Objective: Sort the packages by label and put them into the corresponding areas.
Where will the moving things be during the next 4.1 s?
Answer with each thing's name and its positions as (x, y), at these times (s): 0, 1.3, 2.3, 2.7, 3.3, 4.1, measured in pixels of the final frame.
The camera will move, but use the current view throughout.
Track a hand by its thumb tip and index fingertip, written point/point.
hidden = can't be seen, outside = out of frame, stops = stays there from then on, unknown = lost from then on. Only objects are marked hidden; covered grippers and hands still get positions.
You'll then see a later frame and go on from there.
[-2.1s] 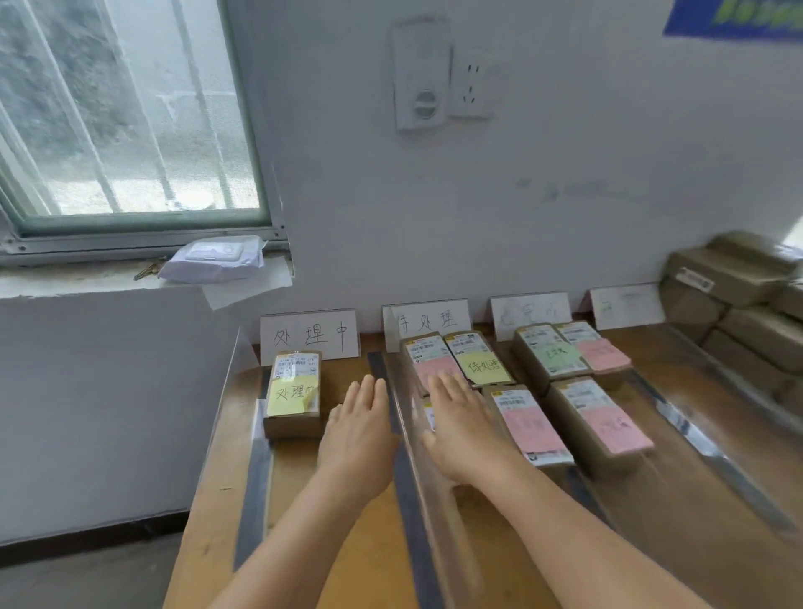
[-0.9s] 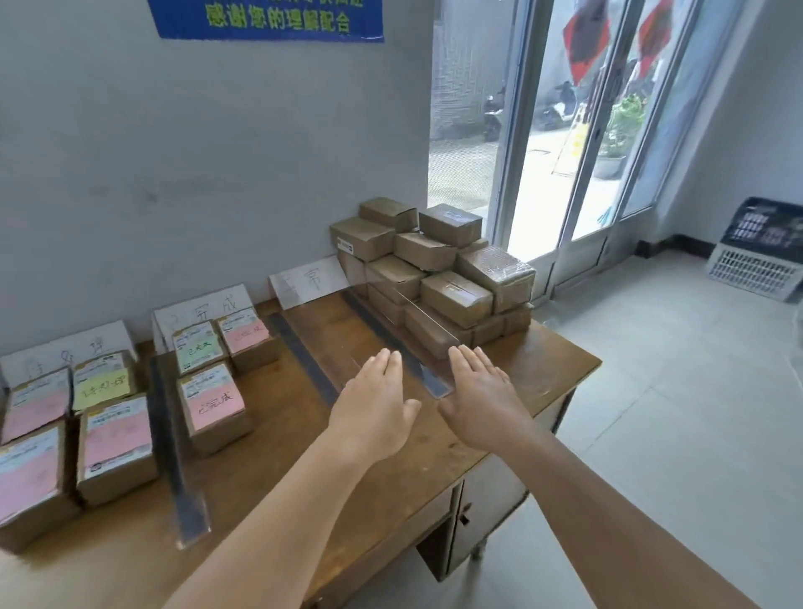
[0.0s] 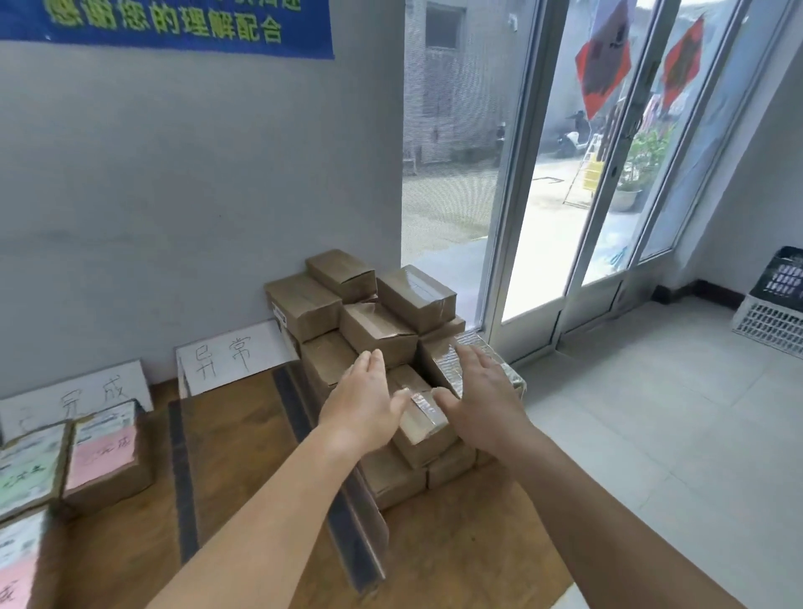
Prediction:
cardboard box with green 已完成 note: (378, 333) (373, 319) (464, 469) (503, 531) (494, 574) (492, 554)
small cardboard box with green 处理中 note: (415, 296) (418, 286) (527, 448) (579, 522) (549, 540) (566, 535)
left hand: (407, 384)/(376, 341) (412, 327)/(366, 322) (474, 497)/(431, 453) (562, 555)/(469, 524) outside/(466, 568) outside/(458, 577)
right hand: (433, 382)/(457, 335) (410, 308)/(425, 290) (565, 450)/(536, 420) (570, 568)/(570, 525) (586, 536)/(575, 528) (539, 590)/(511, 537)

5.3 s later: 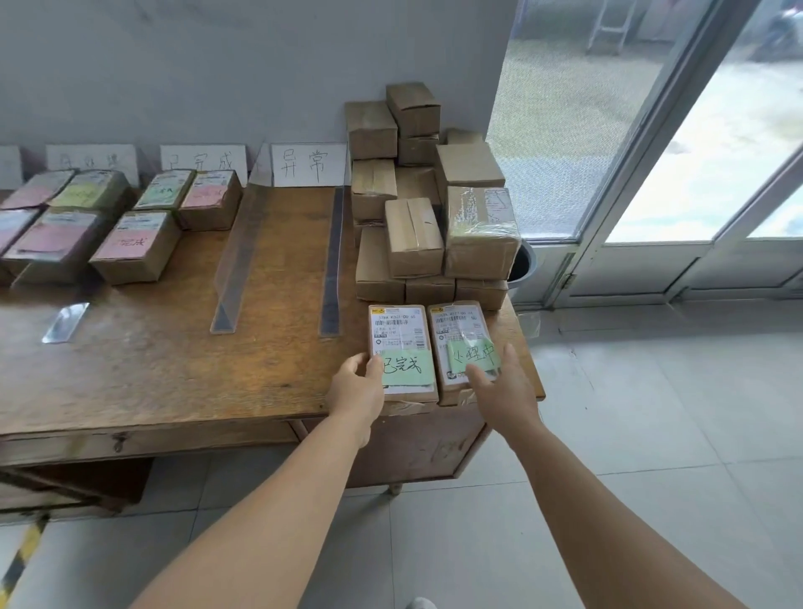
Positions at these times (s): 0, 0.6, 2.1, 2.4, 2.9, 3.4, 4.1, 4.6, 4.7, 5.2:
cardboard box with green 已完成 note: (401, 354) (393, 319) (116, 247) (185, 241) (200, 265) (195, 245) stops
small cardboard box with green 处理中 note: (463, 347) (467, 308) (155, 193) (183, 155) (193, 157) (192, 159) (44, 133) outside outside outside
left hand: (375, 353)/(364, 350) (370, 327)/(366, 316) (24, 243)/(41, 240) (125, 228)/(134, 231) (172, 255)/(163, 238) (186, 258)/(190, 229) (17, 163)/outside outside outside outside
right hand: (468, 367)/(489, 348) (488, 334)/(484, 312) (155, 207)/(191, 184) (183, 162)/(211, 148) (195, 160)/(216, 149) (193, 162)/(213, 152) (34, 137)/(54, 125) outside outside outside

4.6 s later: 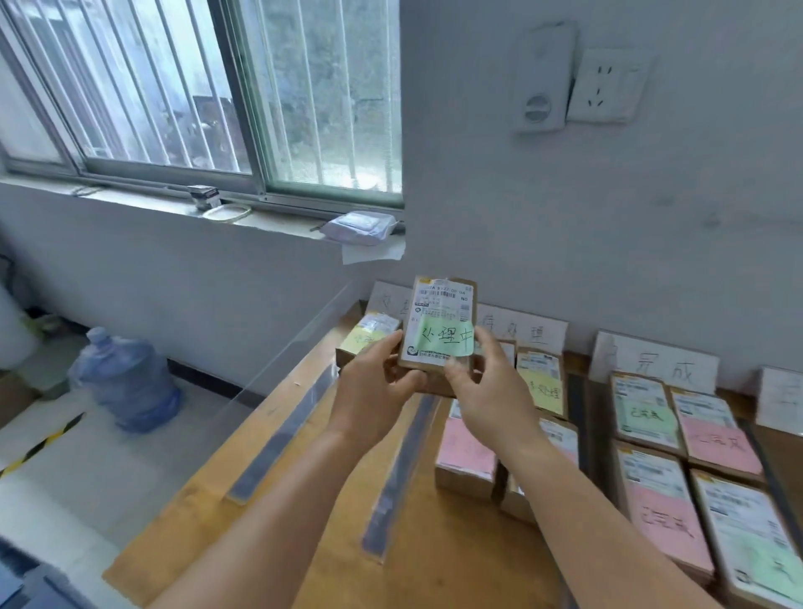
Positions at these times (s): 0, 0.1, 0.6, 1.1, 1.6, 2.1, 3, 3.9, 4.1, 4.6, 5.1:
small cardboard box with green 处理中 note: (439, 329) (417, 327) (412, 357) (414, 355) (416, 344) stops
left hand: (421, 373)/(414, 329) (393, 367)/(391, 323) (381, 380)/(390, 351) (394, 377)/(405, 354) (383, 368)/(400, 330) (460, 392)/(455, 332) outside outside outside outside outside
right hand: (449, 356)/(468, 317) (415, 357)/(436, 314) (394, 388)/(401, 354) (412, 396)/(402, 355) (414, 382)/(411, 338) (472, 408)/(488, 346) outside unknown

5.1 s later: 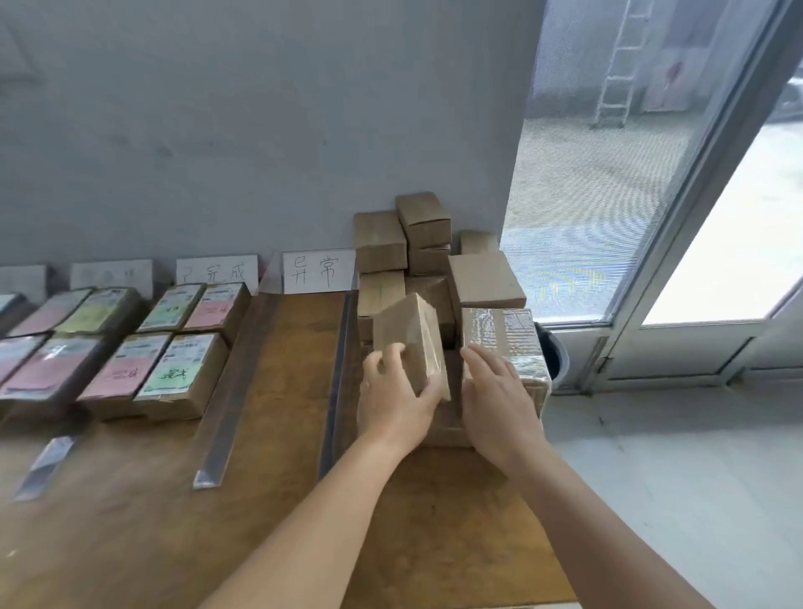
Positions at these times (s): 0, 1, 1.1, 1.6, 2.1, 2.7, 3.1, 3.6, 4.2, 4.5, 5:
narrow cardboard box with curled green 处理中 note: (412, 345) (413, 514) (410, 523) (410, 538) (410, 538) (410, 538) (410, 538) (410, 538) (405, 526) (418, 531) (351, 485)
wide taped cardboard box with green 处理中 note: (506, 354) (506, 354) (506, 354) (506, 354) (502, 352) (480, 395) (532, 458) (506, 507) (495, 496) (499, 501) (457, 428)
left hand: (437, 370)/(402, 340) (389, 534)/(392, 534) (379, 538)/(387, 554) (459, 421)/(436, 380) (489, 368)/(464, 348) (473, 404)/(456, 374) (493, 500)/(508, 442) (510, 597)/(534, 527) (393, 544)/(377, 541) (405, 556)/(383, 522) (341, 532)/(294, 483)
right hand: (469, 376)/(464, 340) (416, 586)/(441, 519) (415, 586)/(440, 520) (485, 424)/(529, 382) (499, 375)/(544, 354) (494, 416)/(514, 405) (523, 496)/(550, 479) (546, 543)/(538, 563) (536, 537)/(523, 522) (541, 551)/(529, 534) (510, 503)/(503, 455)

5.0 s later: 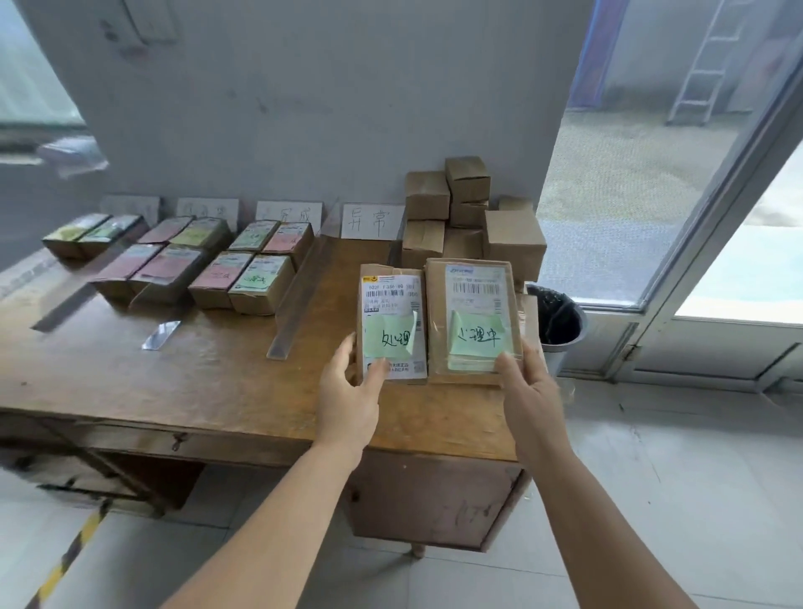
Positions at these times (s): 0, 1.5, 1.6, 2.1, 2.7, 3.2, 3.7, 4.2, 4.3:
narrow cardboard box with curled green 处理中 note: (391, 325) outside outside outside (13, 265) (10, 265) (12, 257) outside outside
wide taped cardboard box with green 处理中 note: (472, 320) outside outside outside (46, 259) (51, 261) (50, 256) (35, 252) (35, 252)
left hand: (382, 352)/(352, 325) outside outside outside outside/(9, 266) (10, 281)/(17, 263) (7, 278)/(28, 254) (1, 272)/(4, 233) outside/(4, 232)
right hand: (501, 351)/(501, 326) outside outside outside/(15, 216) (39, 260)/(67, 244) (41, 275)/(64, 248) (44, 273)/(51, 243) (6, 270)/(27, 229) (6, 274)/(29, 232)

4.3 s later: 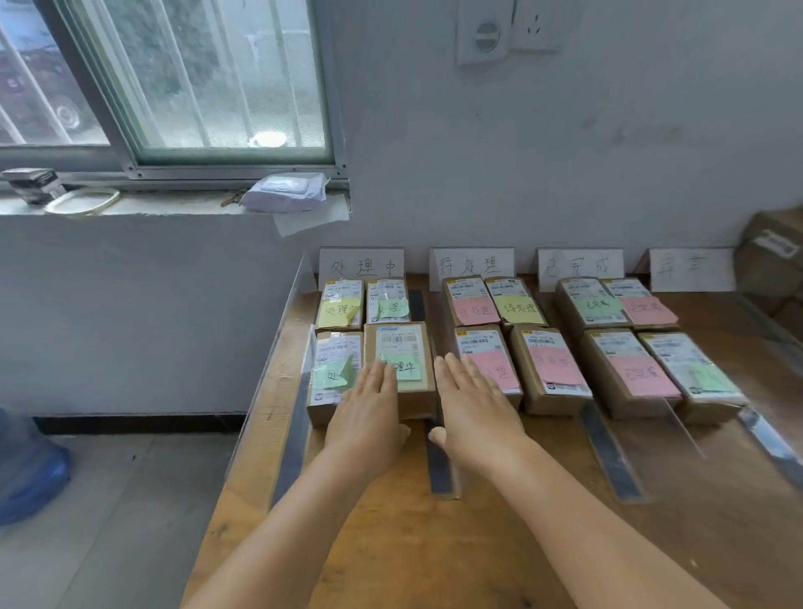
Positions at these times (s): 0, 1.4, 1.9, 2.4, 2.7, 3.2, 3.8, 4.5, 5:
left hand: (405, 413)/(387, 346) outside outside outside outside outside outside outside outside
right hand: (430, 417)/(440, 345) outside outside outside outside outside outside outside outside

